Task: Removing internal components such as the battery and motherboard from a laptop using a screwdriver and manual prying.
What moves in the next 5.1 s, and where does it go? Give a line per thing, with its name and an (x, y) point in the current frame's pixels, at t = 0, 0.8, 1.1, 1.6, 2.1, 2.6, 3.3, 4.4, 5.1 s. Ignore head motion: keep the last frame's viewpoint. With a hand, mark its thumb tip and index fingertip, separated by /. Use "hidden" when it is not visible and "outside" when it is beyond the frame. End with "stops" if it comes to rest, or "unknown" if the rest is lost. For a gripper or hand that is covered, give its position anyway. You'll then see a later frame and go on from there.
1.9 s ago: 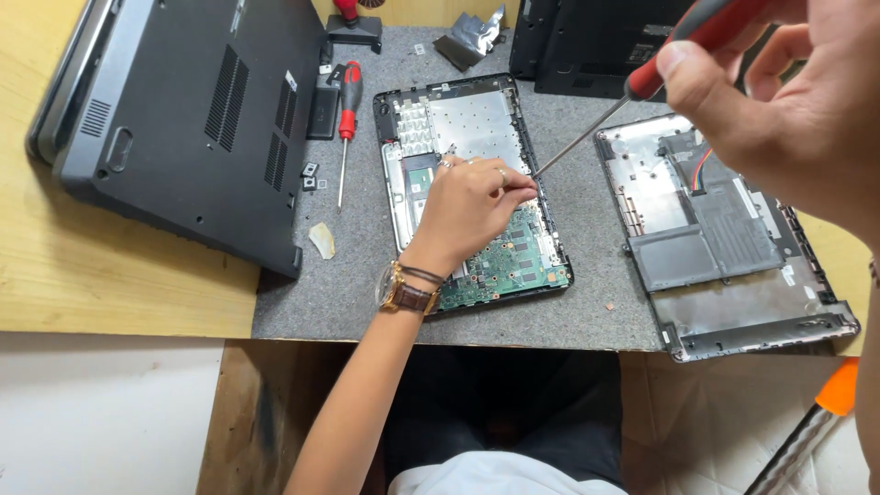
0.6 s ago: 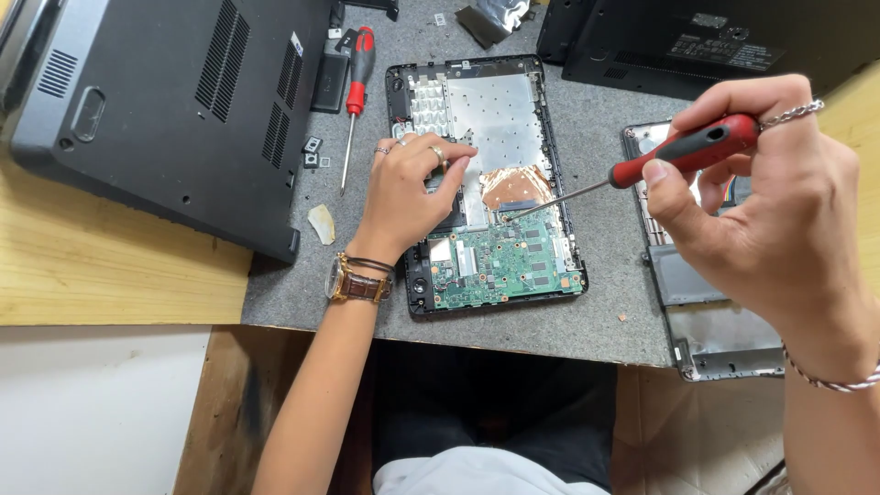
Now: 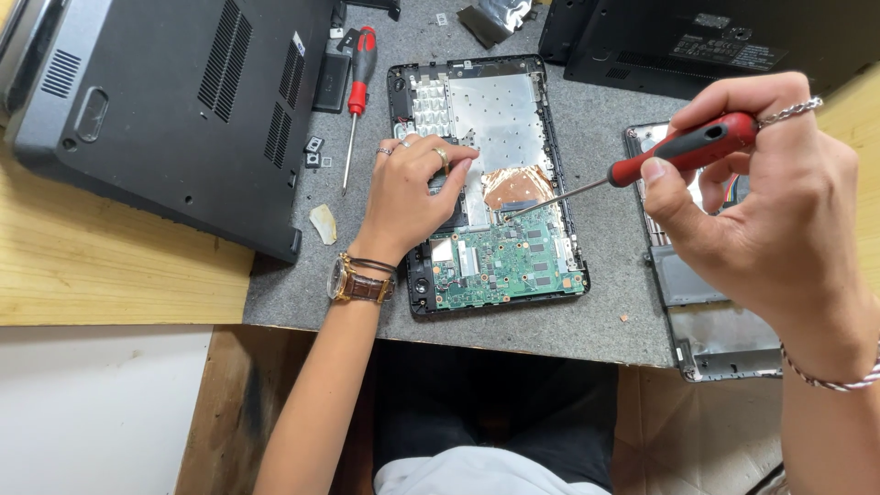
red and black screwdriver: (626, 172) (543, 164) (542, 140) (590, 132) (600, 130) (597, 146) (606, 137) (585, 127) (575, 148)
left hand: (465, 163)/(474, 164) (532, 214)/(531, 209) (540, 216)/(506, 216) (525, 211)/(526, 209) (534, 213)/(538, 209) (531, 216)/(541, 212) (515, 220)/(532, 206) (514, 219)/(514, 221) (532, 221)/(527, 219)
right hand: (651, 161)/(692, 130) (542, 120)/(573, 123) (516, 181)/(510, 99) (531, 132)/(587, 95) (535, 123)/(578, 86) (545, 142)/(579, 81) (565, 137)/(607, 115) (559, 127)/(592, 98) (550, 160)/(593, 147)

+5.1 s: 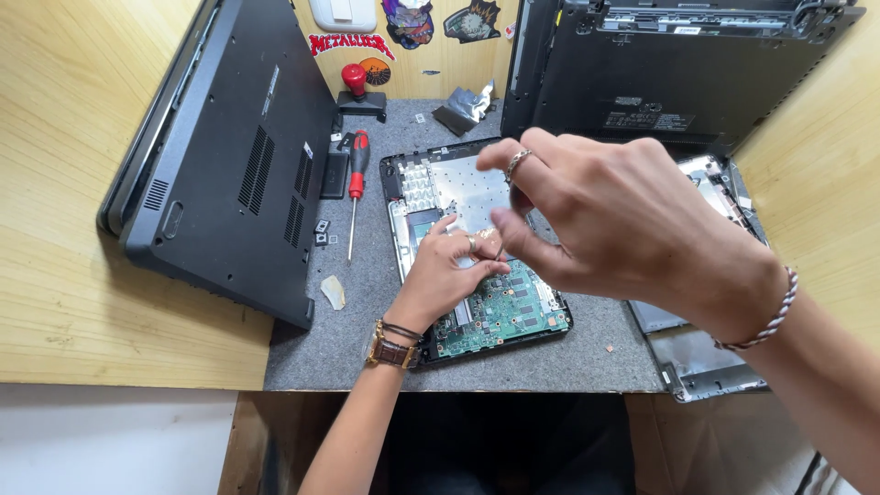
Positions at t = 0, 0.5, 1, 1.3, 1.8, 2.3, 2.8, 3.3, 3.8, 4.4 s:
red and black screwdriver: (520, 203) (529, 210) (548, 208) (563, 210) (710, 185) (708, 225) (612, 216) (603, 193) (592, 177) (585, 202)
left hand: (510, 267)/(506, 265) (510, 263)/(504, 264) (481, 276)/(498, 262) (501, 271)/(499, 254) (539, 238)/(519, 238) (556, 227)/(556, 210) (541, 255)/(545, 249) (543, 248)/(548, 251) (540, 243)/(547, 249) (544, 244)/(558, 234)
right hand: (502, 214)/(534, 201) (492, 223)/(499, 162) (544, 205)/(545, 156) (573, 198)/(580, 151) (747, 171)/(778, 118) (743, 211)/(772, 171) (630, 195)/(651, 181) (603, 178)/(620, 165) (589, 170)/(598, 163) (603, 209)/(582, 175)

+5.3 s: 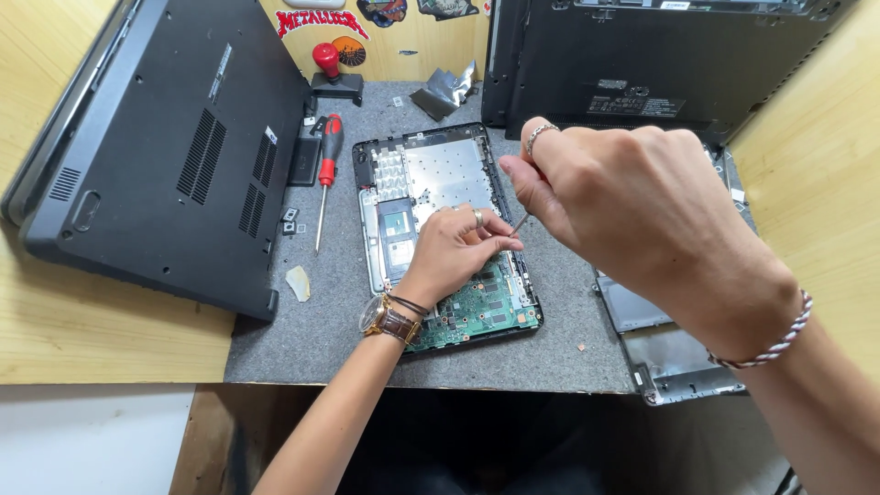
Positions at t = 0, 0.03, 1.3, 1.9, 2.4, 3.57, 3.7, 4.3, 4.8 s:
red and black screwdriver: (528, 213) (530, 213) (523, 224) (528, 211) (522, 211) (532, 204) (533, 204) (555, 184) (532, 191)
left hand: (521, 244)/(512, 246) (520, 244)/(511, 248) (527, 254)/(514, 247) (516, 242)/(530, 237) (516, 242)/(523, 242) (513, 242)/(499, 253) (515, 243)/(500, 251) (522, 239)/(528, 240) (527, 244)/(529, 231)
right hand: (512, 158)/(558, 170) (514, 159)/(558, 169) (518, 178)/(548, 177) (521, 163)/(561, 162) (515, 175)/(544, 175) (528, 172)/(540, 178) (534, 188)/(533, 187) (542, 198)/(536, 157) (521, 191)/(523, 157)

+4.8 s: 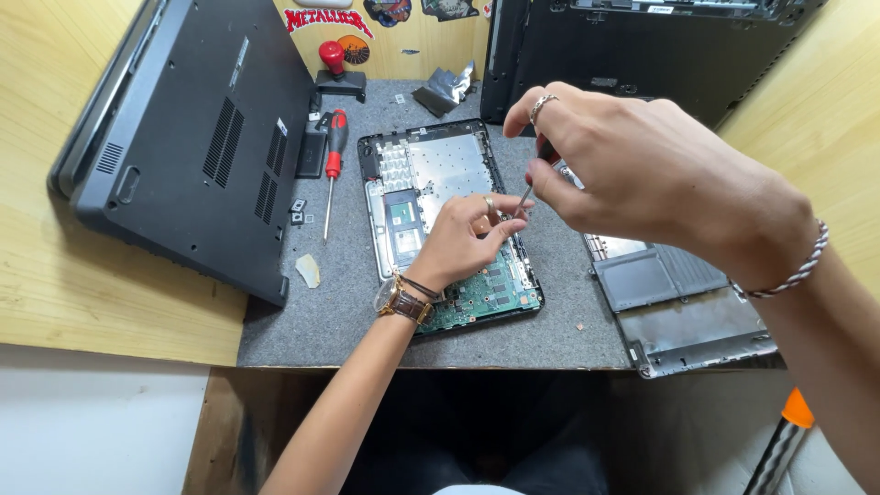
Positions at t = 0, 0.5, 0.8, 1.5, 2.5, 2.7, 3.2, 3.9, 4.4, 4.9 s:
red and black screwdriver: (538, 168) (540, 171) (541, 177) (550, 170) (688, 180) (678, 229) (666, 236) (628, 229) (600, 235) (552, 262)
left hand: (527, 226)/(529, 215) (535, 234)/(505, 229) (527, 230)/(533, 229) (521, 225)/(535, 211) (535, 219)/(531, 211) (529, 255)/(543, 255) (551, 292)/(558, 289) (545, 291)/(551, 291) (552, 287)/(562, 283) (524, 280)/(537, 288)
right hand: (528, 166)/(528, 138) (518, 150)/(544, 133) (538, 175)/(530, 124) (548, 146)/(555, 120) (740, 173)/(778, 120) (750, 218)/(780, 173) (709, 231)/(727, 192) (657, 223)/(659, 185) (617, 231)/(609, 202) (538, 225)/(563, 224)

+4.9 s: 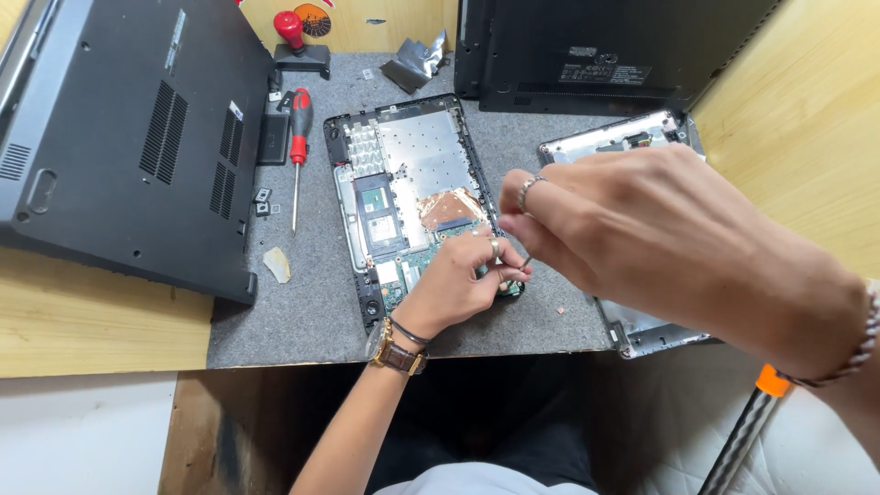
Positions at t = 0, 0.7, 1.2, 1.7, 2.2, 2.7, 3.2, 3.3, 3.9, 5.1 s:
red and black screwdriver: (529, 257) (553, 249) (568, 250) (561, 247) (569, 243) (559, 233) (645, 199) (656, 181) hidden (530, 307)
left hand: (505, 268)/(518, 276) (530, 278)/(546, 272) (537, 285)/(527, 280) (538, 283)/(541, 269) (535, 283)/(535, 261) (535, 284)/(527, 258) (535, 256)/(536, 249) (532, 237)/(535, 240) (462, 194)/(456, 189) (347, 262)/(353, 265)
right hand: (514, 218)/(541, 215) (560, 259)/(571, 246) (605, 261)/(562, 248) (566, 249)/(585, 236) (549, 258)/(556, 216) (548, 260)/(556, 210) (642, 191)/(693, 147) (650, 179)/(708, 130) unknown

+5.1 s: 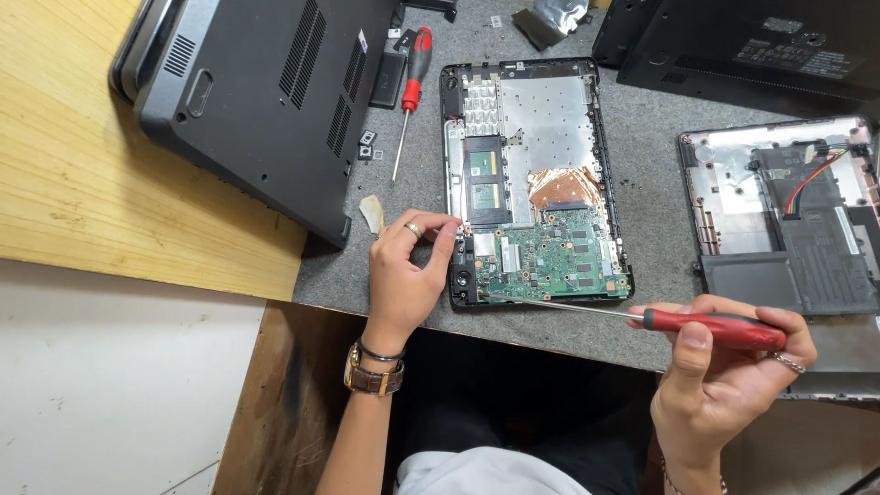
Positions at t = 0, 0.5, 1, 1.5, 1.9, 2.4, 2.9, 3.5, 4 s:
red and black screwdriver: (657, 319) (658, 317) (656, 323) (635, 302) (592, 252) (582, 253) hidden hidden hidden
left hand: (453, 227)/(457, 231) (455, 230)/(457, 232) (456, 231)/(458, 235) (465, 245)/(475, 248) (496, 287)/(504, 282) (501, 285)/(510, 285) (488, 283)/(469, 289) (490, 288)/(486, 291) (476, 280)/(479, 295)
right hand: (697, 326)/(757, 319) (700, 324)/(752, 318) (699, 330)/(752, 323) (658, 313)/(731, 291) (607, 254)/(663, 202) (591, 254)/(635, 199) (442, 223)/(495, 226) (445, 278)/(478, 254) (465, 312)/(514, 274)

